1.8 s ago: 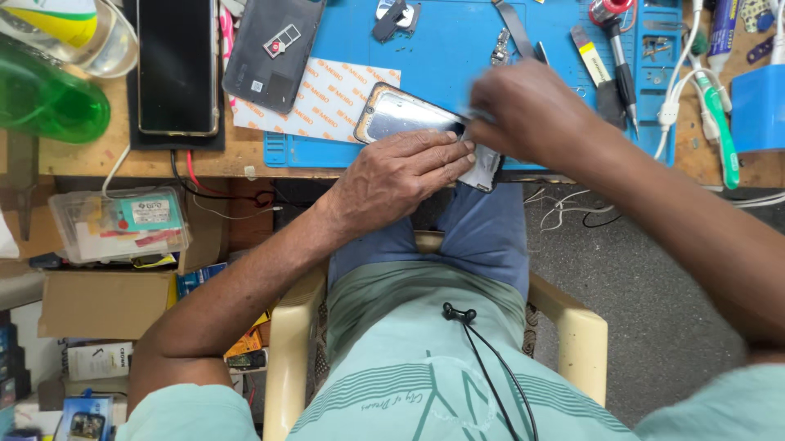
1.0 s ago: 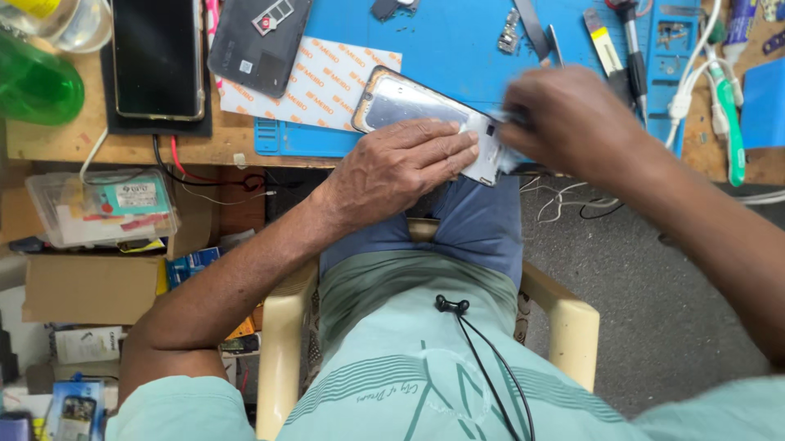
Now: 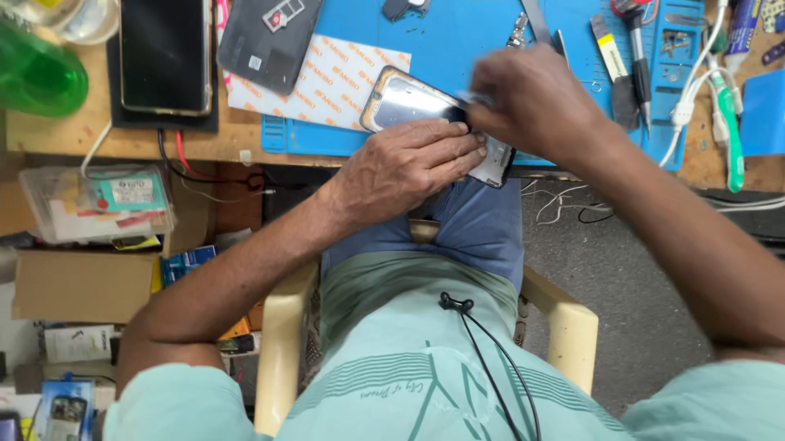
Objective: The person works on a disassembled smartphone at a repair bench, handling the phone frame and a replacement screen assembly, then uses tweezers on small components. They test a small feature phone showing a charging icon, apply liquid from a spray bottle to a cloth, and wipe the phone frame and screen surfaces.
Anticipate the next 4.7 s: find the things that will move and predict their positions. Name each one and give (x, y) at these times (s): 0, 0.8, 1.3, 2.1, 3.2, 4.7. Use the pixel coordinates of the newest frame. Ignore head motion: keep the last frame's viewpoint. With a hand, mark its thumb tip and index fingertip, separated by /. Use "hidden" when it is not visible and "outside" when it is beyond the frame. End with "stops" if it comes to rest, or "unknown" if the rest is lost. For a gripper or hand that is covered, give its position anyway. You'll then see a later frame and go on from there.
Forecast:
small light blue cloth: (473, 102) (457, 96) (468, 113) (519, 142) (423, 93) (501, 131)
right hand: (482, 111)/(491, 101) (476, 110)/(484, 99) (468, 100)/(460, 93) (516, 126)/(527, 120) (413, 71)/(416, 56) (507, 121)/(518, 106)

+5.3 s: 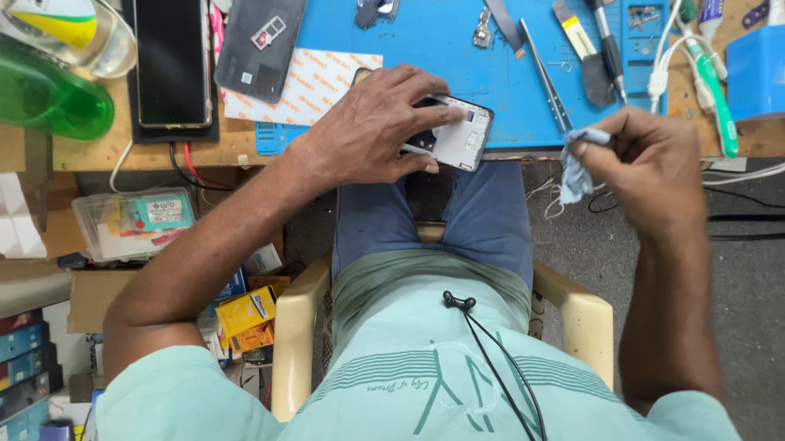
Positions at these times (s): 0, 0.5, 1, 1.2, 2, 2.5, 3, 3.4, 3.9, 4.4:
smartphone frame with silver inner plate: (423, 121) (410, 128) (421, 131) (419, 130) (418, 133) (417, 133) (416, 134) (415, 134) (403, 126) (406, 130)
small light blue cloth: (579, 163) (523, 99) (507, 99) (501, 99) (478, 98) (487, 97) (508, 97) (511, 103) (476, 125) (468, 112)
left hand: (431, 168)/(461, 110) (443, 166)/(440, 104) (450, 169)/(432, 112) (450, 168)/(425, 121) (451, 169)/(427, 117) (451, 170)/(427, 120) (451, 170)/(425, 122) (448, 165)/(432, 107) (441, 162)/(427, 98) (441, 160)/(422, 103)
right hand: (578, 140)/(580, 137) (530, 109)/(524, 98) (465, 95)/(468, 85) (462, 93)/(466, 85) (487, 82)/(492, 81) (502, 85)/(504, 86) (539, 68)/(534, 80) (519, 87)/(510, 86) (483, 118)/(489, 113) (465, 99)/(483, 93)

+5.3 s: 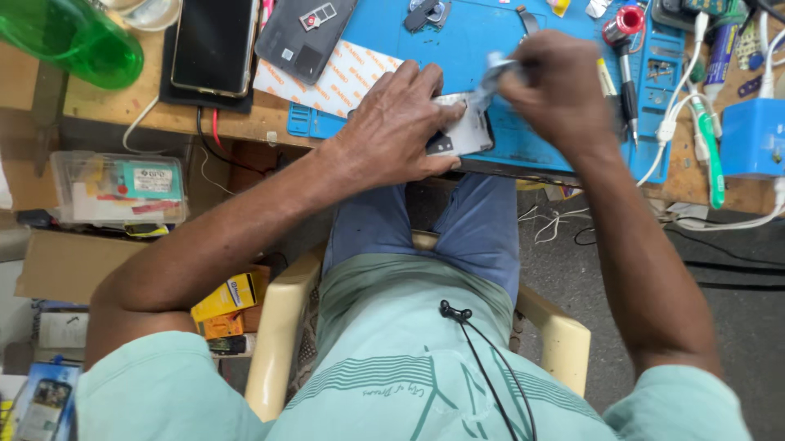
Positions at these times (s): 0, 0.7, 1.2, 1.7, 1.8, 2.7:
smartphone frame with silver inner plate: (426, 129) (421, 147) (421, 147) (422, 146) (422, 145) (415, 132)
small light blue cloth: (493, 77) (474, 112) (511, 129) (510, 137) (585, 102) (612, 89)
metal tweezers: (563, 78) (563, 78) (563, 78) (563, 78) (563, 78) (600, 187)
left hand: (452, 168)/(456, 112) (440, 188)/(452, 131) (443, 187)/(450, 130) (442, 184)/(451, 127) (443, 182)/(452, 123) (526, 252)/(537, 247)
right hand: (513, 75)/(517, 72) (479, 123)/(492, 107) (507, 119)/(510, 109) (519, 129)/(521, 114) (592, 98)/(588, 83) (564, 222)/(588, 194)

